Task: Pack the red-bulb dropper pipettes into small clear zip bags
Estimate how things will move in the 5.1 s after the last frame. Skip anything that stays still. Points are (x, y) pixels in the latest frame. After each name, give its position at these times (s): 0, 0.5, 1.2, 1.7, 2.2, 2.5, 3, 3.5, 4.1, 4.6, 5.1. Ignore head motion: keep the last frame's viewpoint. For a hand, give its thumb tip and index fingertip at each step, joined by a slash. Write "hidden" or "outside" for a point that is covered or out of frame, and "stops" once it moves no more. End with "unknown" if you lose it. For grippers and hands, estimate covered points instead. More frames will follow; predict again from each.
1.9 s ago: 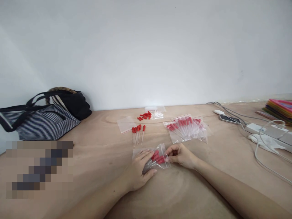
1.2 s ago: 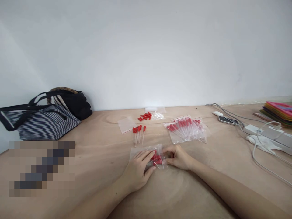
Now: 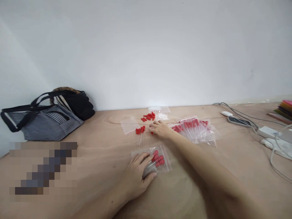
clear zip bag of pipettes: (154, 160) (154, 161) (154, 161) (153, 161) (153, 163) (155, 164) (163, 175) (167, 146) (161, 144) (160, 142) (160, 142)
red-bulb dropper pipette: (151, 137) (165, 138) (174, 157) (163, 165) (159, 168) hidden hidden hidden hidden hidden hidden
left hand: (154, 173)/(155, 157) (153, 173)/(154, 155) (153, 171)/(154, 154) (154, 172)/(154, 155) (154, 173)/(156, 155) (156, 179)/(157, 156) (162, 191)/(165, 166) (160, 167)/(158, 157) (156, 155)/(158, 159) (155, 156)/(157, 159) (154, 156)/(158, 156)
right hand: (153, 132)/(151, 132) (174, 132)/(172, 133) (182, 151)/(179, 154) (170, 163)/(169, 163) (164, 169)/(166, 163) (166, 174)/(170, 162) (172, 168)/(174, 166) (175, 147)/(179, 149) (167, 154)/(166, 148) (164, 153)/(163, 150) (169, 154)/(165, 150)

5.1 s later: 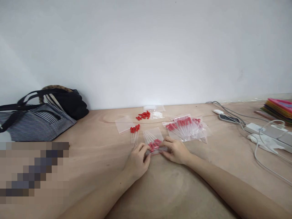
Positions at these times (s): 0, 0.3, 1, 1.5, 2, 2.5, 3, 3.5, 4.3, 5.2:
left hand: (148, 154)/(152, 154) (150, 153)/(152, 152) (148, 150)/(150, 148) (149, 151)/(151, 149) (152, 148)/(151, 151) (149, 147)/(150, 150) (150, 151)/(152, 148) (150, 151)/(151, 153) (149, 152)/(151, 154) (153, 153)/(156, 152)
right hand: (163, 152)/(159, 148) (165, 151)/(162, 154) (165, 153)/(163, 150) (168, 151)/(165, 152) (167, 150)/(164, 152) (168, 149)/(165, 152) (166, 150)/(164, 153) (165, 148)/(163, 148) (167, 150)/(164, 151) (161, 154)/(157, 152)

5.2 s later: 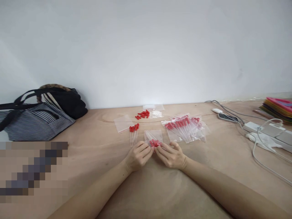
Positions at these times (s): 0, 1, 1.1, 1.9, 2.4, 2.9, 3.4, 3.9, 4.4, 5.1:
clear zip bag of pipettes: (154, 139) (151, 140) (151, 139) (156, 145) (190, 127) (193, 130) (192, 137) stops
small clear zip bag: (123, 123) (123, 123) (123, 123) (123, 123) (123, 123) (123, 123) (123, 123) (123, 123) (123, 150) (129, 160)
bunch of red-bulb dropper pipettes: (132, 134) (132, 134) (132, 134) (132, 134) (132, 134) (132, 134) (136, 135) (138, 132) (143, 132) (144, 133)
left hand: (152, 152)/(155, 151) (152, 149)/(155, 150) (153, 149)/(154, 151) (142, 140)/(143, 140) (131, 143)/(131, 141) (126, 134)/(128, 132) (135, 134)/(135, 129) (123, 130)/(124, 132) (138, 151)/(135, 159) (152, 175)/(147, 145)
right hand: (159, 153)/(156, 151) (164, 149)/(160, 148) (162, 150)/(159, 149) (155, 153)/(155, 139) (186, 121)/(189, 120) (177, 129)/(177, 125) (139, 145)/(140, 131) (135, 144)/(136, 139) (151, 137)/(148, 137) (145, 133)/(148, 132)

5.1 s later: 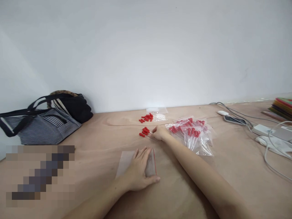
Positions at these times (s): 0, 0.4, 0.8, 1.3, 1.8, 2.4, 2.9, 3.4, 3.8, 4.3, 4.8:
small clear zip bag: (136, 164) (141, 169) (141, 169) (141, 169) (141, 169) (141, 169) (141, 169) (141, 169) (141, 169) (142, 167) (142, 166)
red-bulb dropper pipette: (151, 133) (155, 131) (164, 154) (170, 149) (177, 147) (176, 151) (182, 146) (166, 154) (166, 158) (177, 156) (178, 159)
red-bulb dropper pipette: (150, 134) (153, 132) (161, 152) (154, 155) (156, 158) (157, 158) (155, 153) (157, 155) (162, 159) (174, 158) (177, 161)
left hand: (158, 180)/(152, 149) (155, 160)/(149, 145) (162, 145)/(159, 150) (159, 147)/(157, 146) (163, 151)/(160, 149) (164, 153)/(163, 150) (163, 149)/(161, 146) (162, 157)/(164, 155) (164, 163)/(163, 156) (163, 185)/(156, 147) (162, 180)/(156, 147)
right hand: (150, 136)/(152, 135) (154, 134)/(155, 138) (159, 152)/(163, 155) (162, 147)/(163, 146) (166, 139)/(167, 142) (163, 144)/(166, 148) (175, 130)/(174, 137) (168, 154)/(170, 150) (167, 160)/(165, 158) (181, 155)/(182, 155) (183, 156)/(184, 156)

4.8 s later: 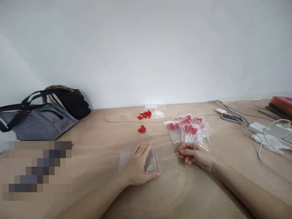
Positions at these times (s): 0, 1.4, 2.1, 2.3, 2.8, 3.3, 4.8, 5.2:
red-bulb dropper pipette: (175, 155) (173, 146) (165, 142) (165, 142) (165, 142) (165, 142) (165, 142) (171, 145)
red-bulb dropper pipette: (173, 158) (171, 147) (163, 142) (163, 142) (163, 142) (163, 142) (163, 142) (170, 147)
left hand: (158, 175)/(153, 144) (150, 156)/(157, 150) (150, 155)/(156, 149) (150, 155)/(156, 149) (150, 154)/(156, 149) (149, 154)/(156, 150) (153, 176)/(152, 145) (153, 173)/(153, 147)
right hand: (179, 153)/(180, 152) (175, 149)/(175, 150) (163, 165)/(157, 158) (162, 166)/(156, 161) (163, 166)/(156, 162) (159, 169)/(153, 162) (161, 188)/(151, 171) (168, 155)/(169, 149)

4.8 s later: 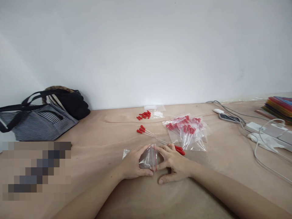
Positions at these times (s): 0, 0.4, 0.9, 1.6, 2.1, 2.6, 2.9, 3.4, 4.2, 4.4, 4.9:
red-bulb dropper pipette: (172, 145) (170, 145) (170, 148) (171, 156) (156, 156) (157, 152) (151, 156) (147, 157) hidden hidden hidden
red-bulb dropper pipette: (172, 147) (169, 147) (169, 149) (170, 157) (155, 158) (156, 154) (150, 158) (145, 159) hidden hidden hidden
red-bulb dropper pipette: (148, 131) (148, 131) (148, 131) (148, 131) (148, 131) (148, 131) (148, 131) (148, 131) (147, 131) (150, 128) (165, 149)
left hand: (153, 175)/(151, 145) (153, 172)/(153, 146) (152, 173)/(151, 146) (151, 172)/(150, 146) (152, 174)/(151, 147) (151, 169)/(152, 146) stops
right hand: (161, 187)/(151, 170) (167, 155)/(168, 149) (171, 152)/(176, 152) (173, 158)/(176, 158) (156, 163)/(160, 159) (167, 156)/(162, 150) (161, 157)/(158, 155) (153, 160)/(150, 158) (151, 135)/(155, 137) (155, 133)/(158, 137) (173, 154)/(178, 162)

